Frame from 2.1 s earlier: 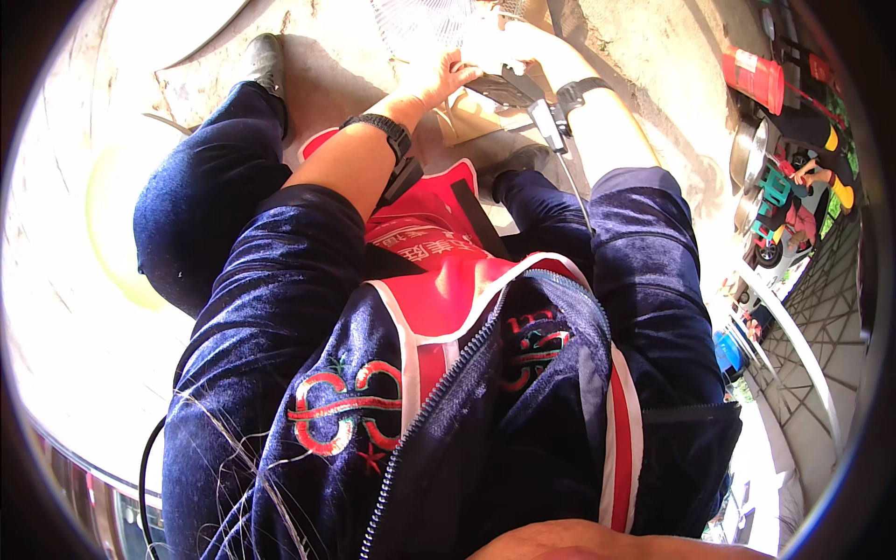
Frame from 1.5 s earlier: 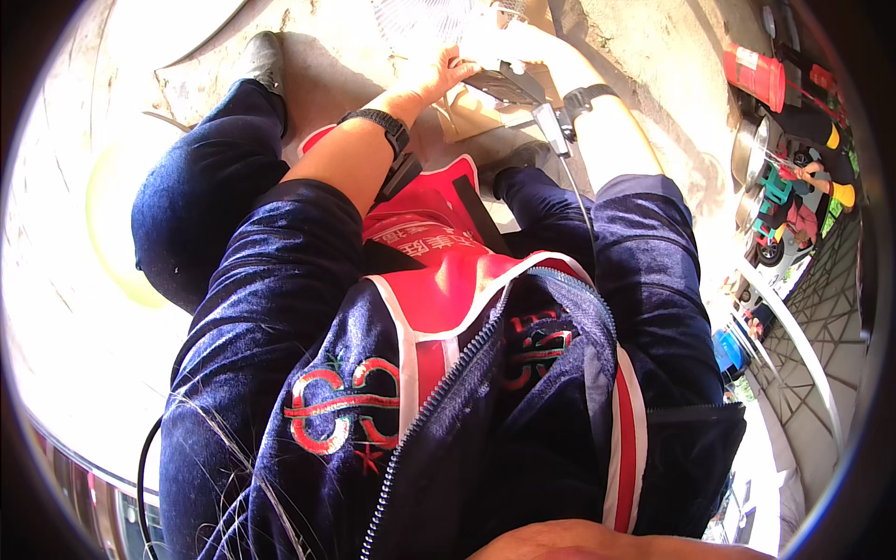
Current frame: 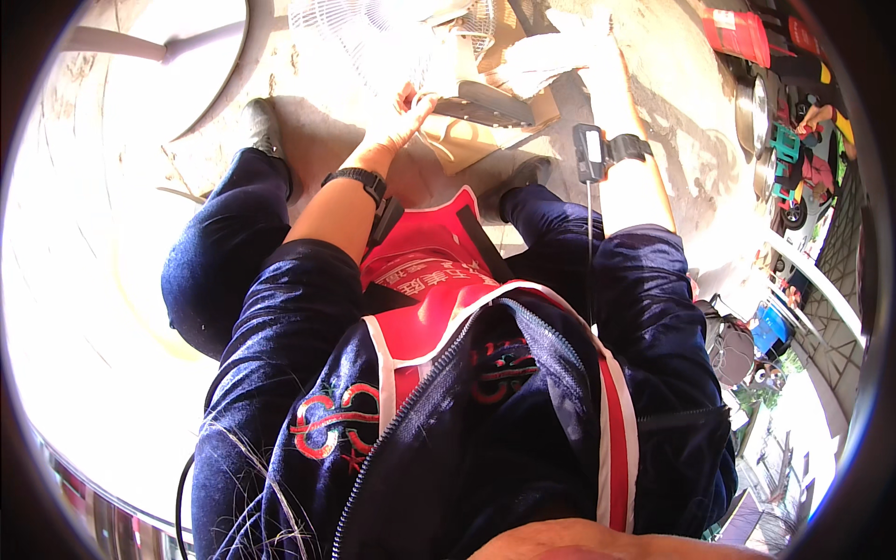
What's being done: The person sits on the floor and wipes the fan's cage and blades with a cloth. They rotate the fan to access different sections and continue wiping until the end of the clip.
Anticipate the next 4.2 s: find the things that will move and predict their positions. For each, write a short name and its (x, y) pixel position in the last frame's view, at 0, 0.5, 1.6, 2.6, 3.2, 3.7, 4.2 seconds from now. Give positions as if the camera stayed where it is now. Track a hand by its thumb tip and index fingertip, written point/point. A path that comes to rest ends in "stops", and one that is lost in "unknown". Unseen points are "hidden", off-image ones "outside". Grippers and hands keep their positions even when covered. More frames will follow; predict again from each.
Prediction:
white electric fan with wire cage: (420, 34) (414, 40) (413, 50) (411, 57) (411, 60) (412, 62) (421, 59)
crumpled off-white cloth: (539, 59) (459, 58) (464, 49) (458, 49) (456, 54) (457, 62) hidden
left hand: (435, 100)/(422, 104) (440, 104)/(427, 103) (434, 85)/(436, 92) (440, 85)/(440, 94) (442, 89)/(452, 105) (434, 90)/(447, 102) (446, 96)/(457, 107)
right hand: (571, 40)/(558, 33) (476, 51)/(466, 39) (456, 84)/(451, 75) (442, 77)/(441, 73) (454, 85)/(454, 73) (443, 74)/(451, 62) (468, 79)/(466, 75)

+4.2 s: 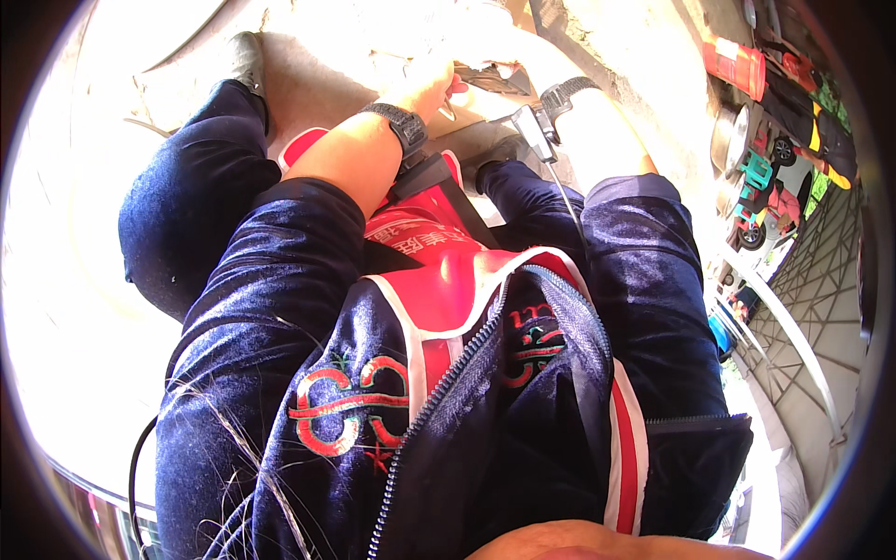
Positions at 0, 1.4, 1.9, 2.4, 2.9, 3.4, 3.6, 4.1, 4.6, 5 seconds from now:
crumpled off-white cloth: hidden hidden (481, 23) (472, 18) (483, 44) (478, 28) (480, 25) (495, 18) (478, 15) hidden
left hand: (451, 58)/(459, 71) (457, 59)/(464, 65) (447, 48)/(457, 56) (441, 51)/(449, 61) (431, 40)/(443, 50) (434, 47)/(443, 55) (436, 51)/(444, 58) (443, 37)/(437, 57) (440, 42)/(435, 51) (431, 42)/(432, 50)
right hand: (482, 45)/(479, 41) (478, 46)/(472, 42) (461, 39)/(466, 31) (466, 33)/(465, 31) (498, 58)/(491, 53) (496, 40)/(482, 34) (478, 43)/(461, 41) (509, 35)/(510, 29) (470, 37)/(468, 25) (462, 32)/(458, 30)

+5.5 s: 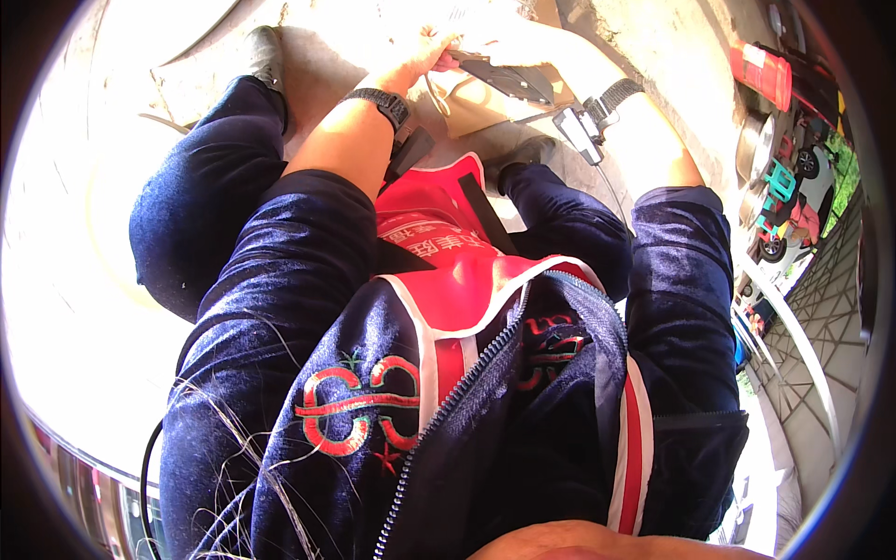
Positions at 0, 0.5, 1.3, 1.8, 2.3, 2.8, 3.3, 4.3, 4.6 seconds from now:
white electric fan with wire cage: (445, 14) (444, 16) outside outside outside outside outside outside outside
crumpled off-white cloth: hidden hidden (591, 38) (627, 57) (530, 29) (536, 34) (534, 5) (513, 7) (514, 8)
left hand: (460, 35)/(449, 45) (453, 35)/(450, 45) (443, 39)/(435, 34) (463, 47)/(457, 32) (461, 50)/(452, 42) (457, 52)/(446, 45) (469, 58)/(455, 51) (492, 76)/(472, 53) (483, 78)/(469, 58)
right hand: (479, 31)/(476, 34) (487, 34)/(482, 41) (650, 45)/(632, 40) (720, 74)/(711, 69) (535, 28)/(522, 29) (499, 32)/(501, 31) outside (477, 7)/outside (498, 0)/outside

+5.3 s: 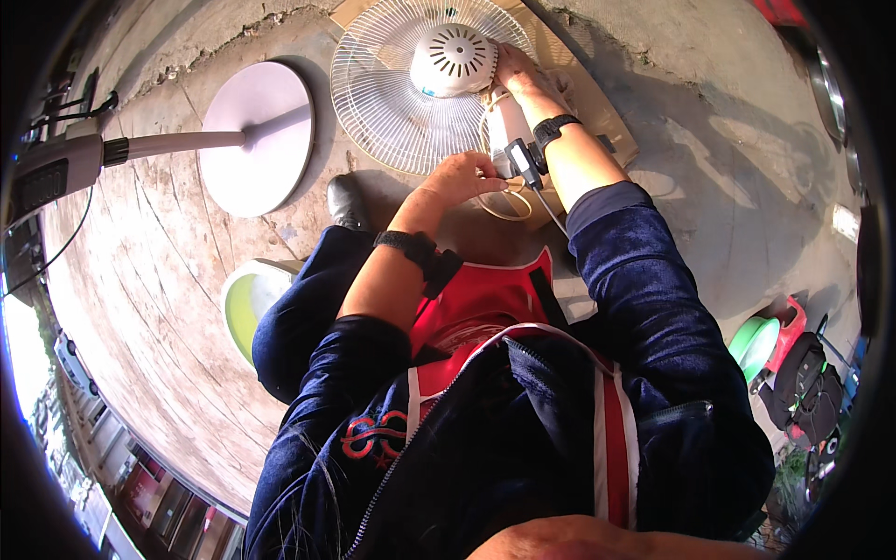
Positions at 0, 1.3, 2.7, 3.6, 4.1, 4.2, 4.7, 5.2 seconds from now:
white electric fan with wire cage: (451, 84) (465, 98) (486, 124) (506, 99) (483, 88) (480, 89) (470, 87) (470, 77)
crumpled off-white cloth: (538, 81) (563, 105) (568, 151) (517, 155) (546, 139) (548, 131) (571, 111) (564, 111)
left hand: (499, 187)/(491, 181) (420, 67)/(449, 75) (479, 187)/(439, 126) (478, 113)/(463, 79) (443, 93)/(446, 90) (442, 94)/(443, 84) (432, 100)/(436, 87) (453, 92)/(425, 70)
right hand: (491, 43)/(489, 51) (509, 71)/(496, 79) (536, 125)/(527, 131) (509, 124)/(512, 103) (485, 112)/(490, 103) (488, 119)/(493, 118) (549, 125)/(571, 120) (546, 133)/(578, 120)

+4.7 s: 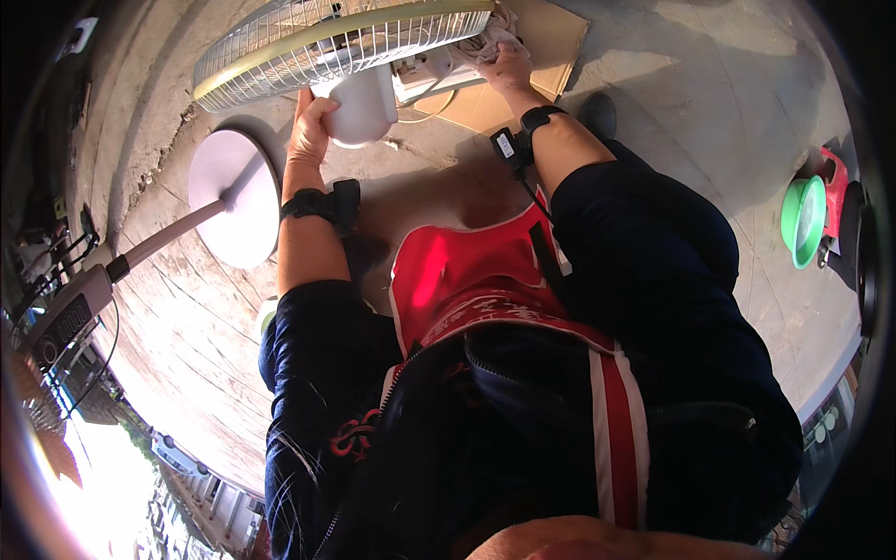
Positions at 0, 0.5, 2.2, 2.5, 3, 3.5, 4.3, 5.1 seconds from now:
white electric fan with wire cage: (358, 70) (353, 62) (342, 76) (341, 79) (335, 81) (337, 81) (337, 81) (348, 74)
crumpled off-white cloth: (490, 36) (485, 40) (473, 46) (466, 55) (439, 77) (433, 78) (436, 85) (480, 58)
left hand: (328, 101)/(330, 87) (336, 85)/(317, 78) (475, 130)/(464, 105) (472, 134)/(459, 121) (467, 124)/(466, 93) (467, 128)/(470, 102) (466, 130)/(470, 104) (465, 123)/(461, 107)
right hand: (474, 60)/(497, 44) (478, 69)/(506, 41) (442, 63)/(448, 62) (427, 64)/(430, 63) (423, 74)/(419, 64) (411, 66)/(414, 59) (408, 81)/(415, 66) (471, 81)/(475, 44)

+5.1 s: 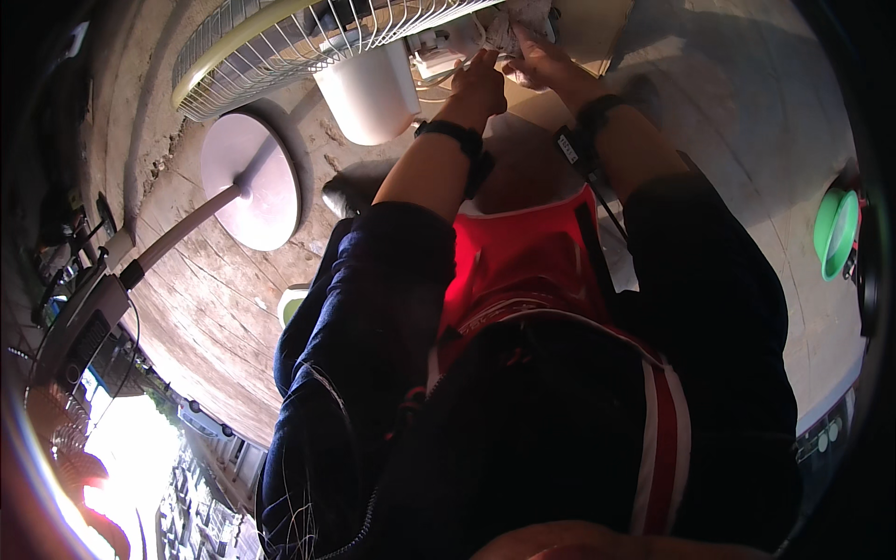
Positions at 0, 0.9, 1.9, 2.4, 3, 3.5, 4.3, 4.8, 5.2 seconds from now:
crumpled off-white cloth: (512, 31) (514, 33) (507, 36) (513, 34) (509, 31) (506, 11) (493, 32) (494, 36) (538, 5)
left hand: (497, 101)/(492, 83) (421, 48)/(429, 48) (485, 137)/(488, 144) (471, 126)/(472, 119) (407, 150)/(399, 161) (328, 105)/(261, 51) (314, 58)/outside stops
right hand: (502, 56)/(506, 14) (506, 44)/(506, 19) (505, 44)/(507, 15) (504, 44)/(507, 15) (502, 44)/(505, 13) (500, 43)/(503, 13) (477, 43)/(471, 33) (475, 65)/(475, 59) (526, 28)/(533, 5)

